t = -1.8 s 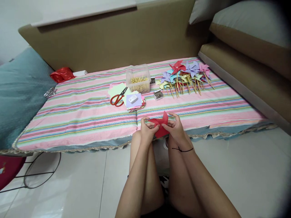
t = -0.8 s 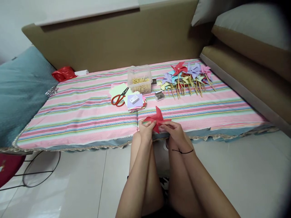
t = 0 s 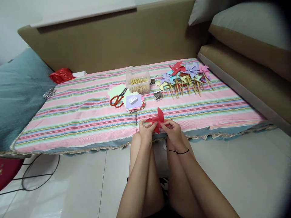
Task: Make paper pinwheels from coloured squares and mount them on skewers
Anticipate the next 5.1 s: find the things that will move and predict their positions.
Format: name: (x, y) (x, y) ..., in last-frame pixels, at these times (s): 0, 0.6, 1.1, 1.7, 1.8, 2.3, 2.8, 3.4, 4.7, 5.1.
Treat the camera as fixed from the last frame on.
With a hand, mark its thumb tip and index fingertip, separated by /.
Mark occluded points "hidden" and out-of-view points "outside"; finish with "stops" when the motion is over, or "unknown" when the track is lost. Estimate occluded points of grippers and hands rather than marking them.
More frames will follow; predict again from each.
red paper pinwheel: (158, 122) (158, 121) (159, 121) (154, 120) (154, 118) (153, 99) (142, 87) (141, 90) (140, 88) (140, 88)
left hand: (157, 122)/(146, 121) (158, 122)/(147, 121) (158, 122)/(147, 121) (152, 119)/(143, 119) (151, 116)/(144, 117) (153, 99)/(142, 97) (141, 86)/(131, 88) (139, 90)/(129, 92) (139, 87)/(130, 89) (138, 87)/(129, 89)
right hand: (161, 124)/(163, 127) (161, 124)/(163, 127) (160, 124)/(163, 127) (169, 118)/(170, 116) (168, 115)/(171, 112) (153, 99)/(159, 90) (161, 89)/(162, 91) (158, 97)/(156, 99) stops

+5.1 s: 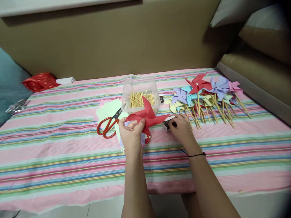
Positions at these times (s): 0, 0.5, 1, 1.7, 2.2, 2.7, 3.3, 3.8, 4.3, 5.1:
red paper pinwheel: (147, 117) (145, 117) (145, 116) (149, 117) (147, 116) (154, 117) (160, 118) (163, 118) stops
metal thumbtack: hidden hidden hidden (179, 137) (176, 136) (177, 126) (175, 121) (165, 125) stops
left hand: (145, 118)/(128, 117) (144, 118)/(128, 116) (144, 118)/(128, 116) (146, 118)/(128, 117) (145, 117)/(128, 116) (152, 118)/(135, 116) (158, 121)/(142, 117) (162, 121)/(146, 116) (165, 122)/(147, 116) (165, 122)/(147, 116)
right hand: (171, 123)/(168, 126) (170, 124)/(167, 126) (171, 124)/(169, 127) (182, 137)/(184, 141) (178, 137)/(176, 138) (178, 125)/(179, 124) (177, 120)/(178, 119) (167, 123)/(167, 124) stops

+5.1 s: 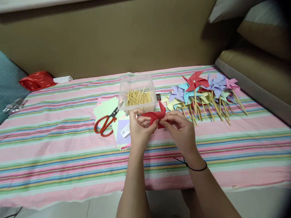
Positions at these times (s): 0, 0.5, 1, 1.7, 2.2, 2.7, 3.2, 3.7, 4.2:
red paper pinwheel: (158, 116) (160, 118) (161, 118) (162, 119) (163, 118) (165, 122) (163, 121) stops
left hand: (159, 120)/(142, 115) (160, 121)/(142, 114) (160, 121)/(145, 114) (158, 121)/(144, 114) (160, 122)/(145, 114) (143, 110)/(149, 112) (160, 119)/(147, 113) (161, 119)/(149, 113) (155, 115)/(149, 112)
right hand: (162, 121)/(161, 122) (162, 121)/(162, 123) (162, 121)/(162, 124) (162, 121)/(170, 116) (162, 121)/(173, 109) (172, 122)/(166, 125) (171, 122)/(167, 123) (170, 122)/(166, 123) (168, 121)/(166, 122)

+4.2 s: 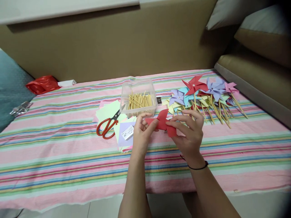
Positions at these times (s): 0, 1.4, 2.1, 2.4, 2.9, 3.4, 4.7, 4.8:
red paper pinwheel: (164, 122) (149, 126) (135, 130) (134, 131) (139, 130) (146, 132) (139, 143) (138, 143)
wooden skewer: hidden hidden hidden hidden (157, 97) (156, 127) (156, 138) (156, 138)
left hand: (155, 119)/(150, 116) (145, 124)/(137, 119) (130, 125)/(124, 120) (128, 126)/(122, 120) (133, 126)/(126, 119) (138, 126)/(129, 117) (133, 124)/(131, 124) (132, 125)/(130, 125)
right hand: (169, 124)/(167, 125) (166, 111)/(166, 110) (131, 102)/(133, 100) (129, 100)/(132, 100) (154, 95)/(154, 94) (158, 132)/(154, 126) (158, 139)/(152, 138) (157, 140)/(152, 138)

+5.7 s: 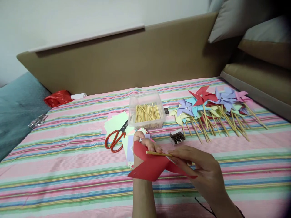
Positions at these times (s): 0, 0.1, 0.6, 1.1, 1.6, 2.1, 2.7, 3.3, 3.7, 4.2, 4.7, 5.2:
red paper pinwheel: (153, 165) (154, 165) (153, 164) (144, 159) (126, 167) (153, 122) (148, 117) (173, 103) (181, 107) stops
metal thumbtack: hidden hidden hidden hidden hidden (153, 123) (148, 117) (174, 102) (182, 107) stops
wooden skewer: (170, 156) (171, 156) (170, 157) (166, 155) (152, 163) (169, 139) (163, 135) (183, 125) (186, 125) (184, 125) stops
left hand: (145, 142)/(141, 139) (145, 143)/(142, 140) (144, 141)/(140, 142) (140, 139)/(135, 138) (123, 141)/(120, 138) (126, 147)/(137, 121) (154, 129)/(152, 129) (165, 131)/(162, 135) (161, 132)/(159, 135) (135, 132)/(133, 135) (144, 150)/(136, 144) (142, 150)/(139, 145)
right hand: (172, 157)/(168, 156) (171, 157)/(167, 156) (171, 158)/(165, 157) (173, 156)/(169, 151) (176, 173)/(174, 167) (180, 154)/(177, 157) (173, 149)/(171, 151) (186, 136)/(183, 139) (185, 127)/(186, 131) (193, 129)/(192, 132) (156, 148)/(153, 147) (152, 146)/(151, 143)

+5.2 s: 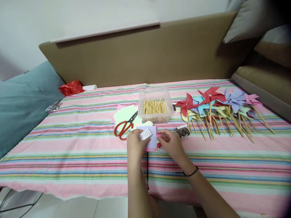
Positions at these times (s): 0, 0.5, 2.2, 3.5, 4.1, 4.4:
lilac paper square: (148, 137) (148, 139) outside hidden hidden hidden
small white labelled box: (145, 134) (143, 133) (147, 143) stops
left hand: (148, 139)/(145, 134) (149, 136)/(145, 133) outside unknown
right hand: (158, 136)/(157, 134) (155, 139)/(152, 136) outside unknown

